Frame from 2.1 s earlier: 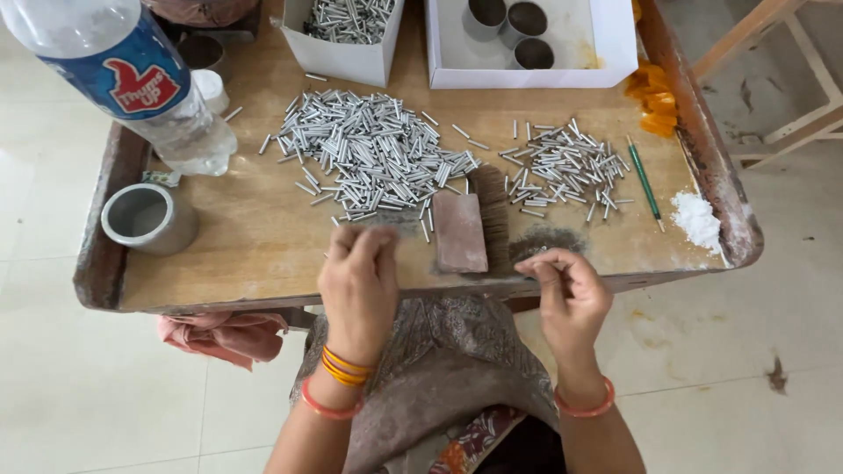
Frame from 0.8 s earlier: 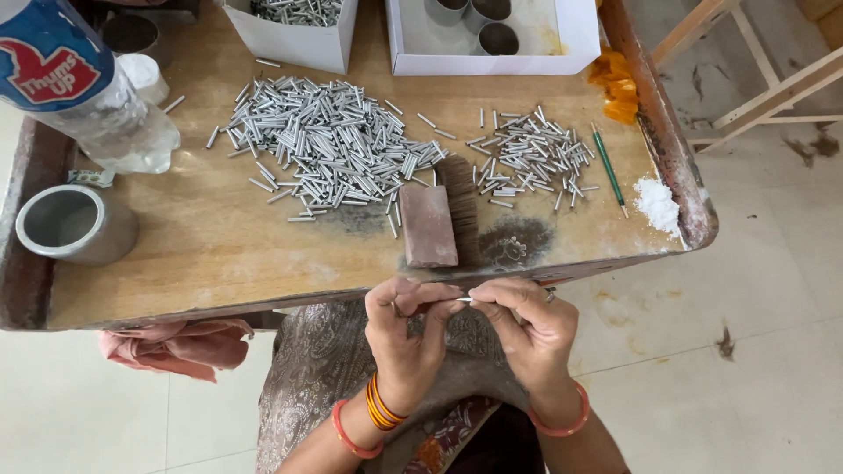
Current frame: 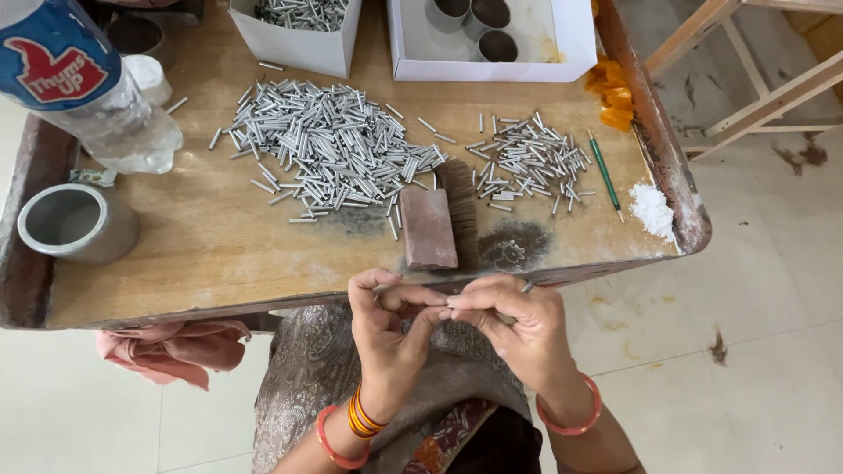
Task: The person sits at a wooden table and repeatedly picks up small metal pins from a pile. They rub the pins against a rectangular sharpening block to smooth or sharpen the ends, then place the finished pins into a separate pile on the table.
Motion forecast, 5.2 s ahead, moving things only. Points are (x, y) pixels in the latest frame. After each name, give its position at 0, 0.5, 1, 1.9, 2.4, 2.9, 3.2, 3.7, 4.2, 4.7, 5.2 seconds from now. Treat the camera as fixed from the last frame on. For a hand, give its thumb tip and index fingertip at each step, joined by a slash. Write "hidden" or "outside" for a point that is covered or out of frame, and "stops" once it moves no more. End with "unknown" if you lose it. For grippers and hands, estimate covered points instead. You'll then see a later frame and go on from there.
small metal pin: hidden hidden hidden hidden hidden hidden hidden hidden (444, 268) (466, 291) (450, 294)
left hand: (438, 305)/(395, 278) (440, 304)/(398, 278) (460, 274)/(430, 242) (466, 251)/(465, 231) (468, 267)/(465, 229) (467, 315)/(453, 266) (467, 298)/(442, 257) (365, 227)/(364, 216) (424, 274)/(427, 262) (457, 298)/(414, 260) (436, 290)/(397, 273)
right hand: (455, 314)/(456, 300) (462, 308)/(459, 290) (501, 249)/(518, 218) (476, 253)/(477, 238) (511, 262)/(512, 248) (490, 302)/(494, 289) (469, 320)/(484, 298) (501, 254)/(498, 251) (492, 279)/(491, 274) (480, 290)/(481, 285) (460, 306)/(466, 279)

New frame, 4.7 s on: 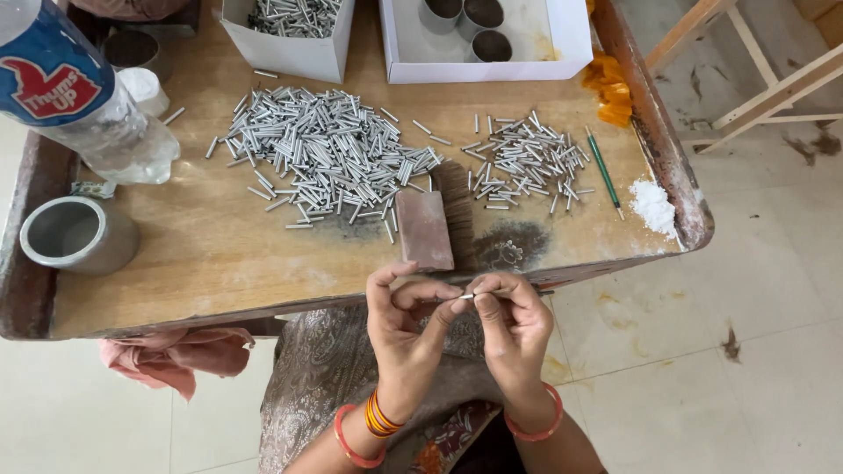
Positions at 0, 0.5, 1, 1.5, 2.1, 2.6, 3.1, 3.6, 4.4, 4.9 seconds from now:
small metal pin: (466, 296) (450, 300) (453, 305) (448, 308) hidden hidden hidden hidden hidden hidden
left hand: (457, 303)/(414, 267) (437, 295)/(397, 280) (445, 307)/(398, 277) (441, 308)/(398, 277) (451, 276)/(444, 222) (457, 251)/(456, 229) (467, 253)/(463, 240) (457, 307)/(452, 280) (435, 287)/(427, 273) (405, 267)/(409, 261)
right hand: (481, 295)/(482, 290) (461, 311)/(466, 284) (463, 314)/(463, 302) (451, 320)/(452, 303) (511, 244)/(519, 197) (476, 250)/(470, 233) (500, 252)/(504, 242) (504, 288)/(507, 276) (482, 293)/(484, 290) (497, 274)/(495, 270)

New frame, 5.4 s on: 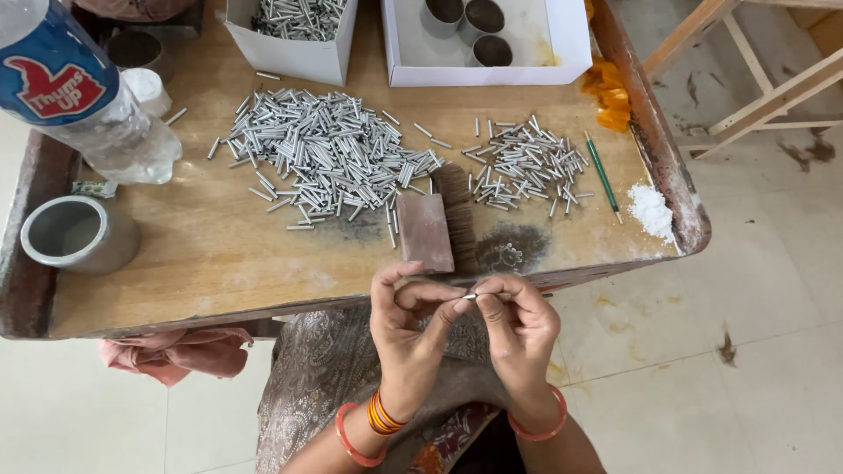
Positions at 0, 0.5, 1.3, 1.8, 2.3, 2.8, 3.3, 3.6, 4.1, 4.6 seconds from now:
small metal pin: (469, 296) (456, 299) (458, 316) (467, 293) hidden hidden hidden hidden hidden hidden
left hand: (461, 303)/(421, 264) (445, 300)/(405, 274) (447, 314)/(401, 284) (452, 293)/(421, 269) (451, 270)/(450, 226) (468, 256)/(465, 243) (467, 279)/(462, 233) (454, 312)/(449, 287) (463, 304)/(444, 262) (364, 211)/(359, 209)
right hand: (483, 297)/(484, 291) (467, 307)/(468, 291) (473, 323)/(471, 313) (482, 290)/(482, 277) (501, 251)/(503, 221) (479, 258)/(482, 246) (506, 279)/(508, 260) (497, 294)/(503, 283) (467, 326)/(480, 304) (508, 249)/(506, 248)

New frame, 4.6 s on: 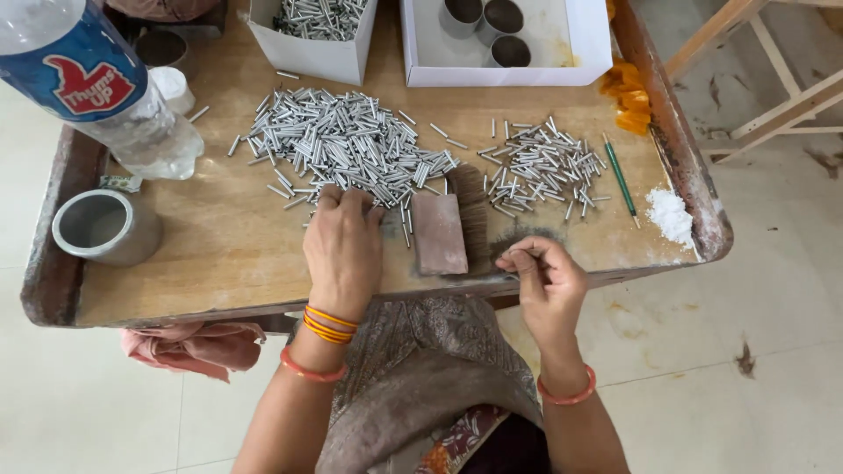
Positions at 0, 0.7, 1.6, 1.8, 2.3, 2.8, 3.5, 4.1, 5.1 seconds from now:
small metal pin: hidden (478, 302) (457, 302) (459, 307) (481, 282) hidden hidden hidden hidden
left hand: (375, 209)/(370, 208) (468, 309)/(438, 271) (450, 304)/(407, 279) (454, 308)/(406, 276) (470, 293)/(438, 272) (460, 282)/(467, 249) (477, 265)/(473, 257) (465, 310)/(460, 282) (353, 248)/(345, 225)
right hand: (518, 250)/(516, 248) (496, 300)/(494, 295) (467, 314)/(469, 299) (468, 319)/(469, 303) (489, 282)/(493, 274) (510, 260)/(512, 228) (489, 268)/(496, 256) (511, 290)/(515, 277) (519, 269)/(517, 267)

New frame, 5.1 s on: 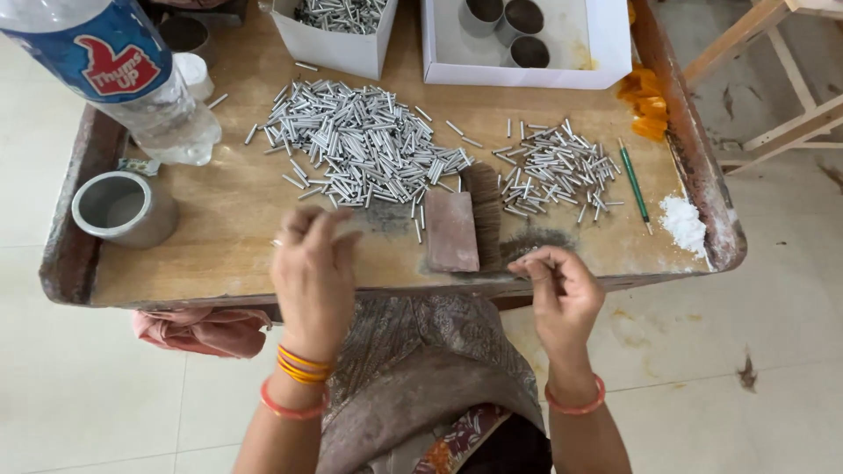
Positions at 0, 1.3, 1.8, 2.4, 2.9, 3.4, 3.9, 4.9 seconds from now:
small metal pin: hidden (488, 300) (474, 302) (474, 310) (469, 311) (462, 301) (489, 307) hidden
left hand: (360, 243)/(353, 220) (478, 303)/(435, 263) (464, 303)/(420, 273) (462, 309)/(419, 276) (466, 315)/(421, 291) (456, 298)/(425, 278) (467, 300)/(438, 281) (470, 278)/(487, 241)
right hand: (526, 267)/(523, 265) (502, 299)/(504, 294) (483, 308)/(485, 296) (483, 325)/(488, 299) (488, 320)/(485, 312) (462, 333)/(487, 283) (486, 308)/(492, 290) (506, 272)/(507, 255)

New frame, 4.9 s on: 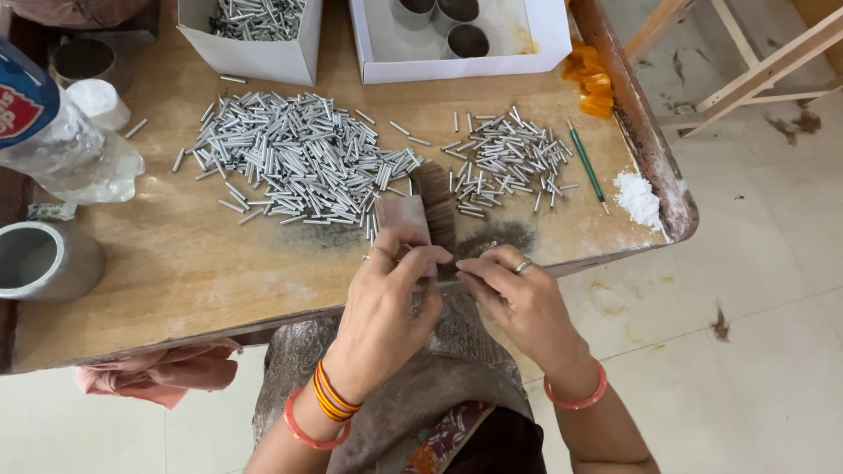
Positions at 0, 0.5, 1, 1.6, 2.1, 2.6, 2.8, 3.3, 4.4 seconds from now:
small metal pin: hidden hidden hidden hidden hidden hidden (385, 260) (446, 315) (432, 320)
left hand: (428, 287)/(441, 249) (447, 274)/(442, 261) (453, 278)/(442, 242) (466, 325)/(436, 268) (438, 325)/(424, 285) (344, 230)/(334, 232) (378, 272)/(375, 265) (437, 320)/(397, 283) (425, 321)/(375, 295)
right hand: (467, 276)/(466, 258) (455, 275)/(458, 259) (493, 277)/(498, 265) (472, 327)/(475, 313) (449, 335)/(453, 323) (480, 261)/(479, 258) (472, 290)/(471, 285) (461, 311)/(460, 307) (440, 329)/(440, 315)

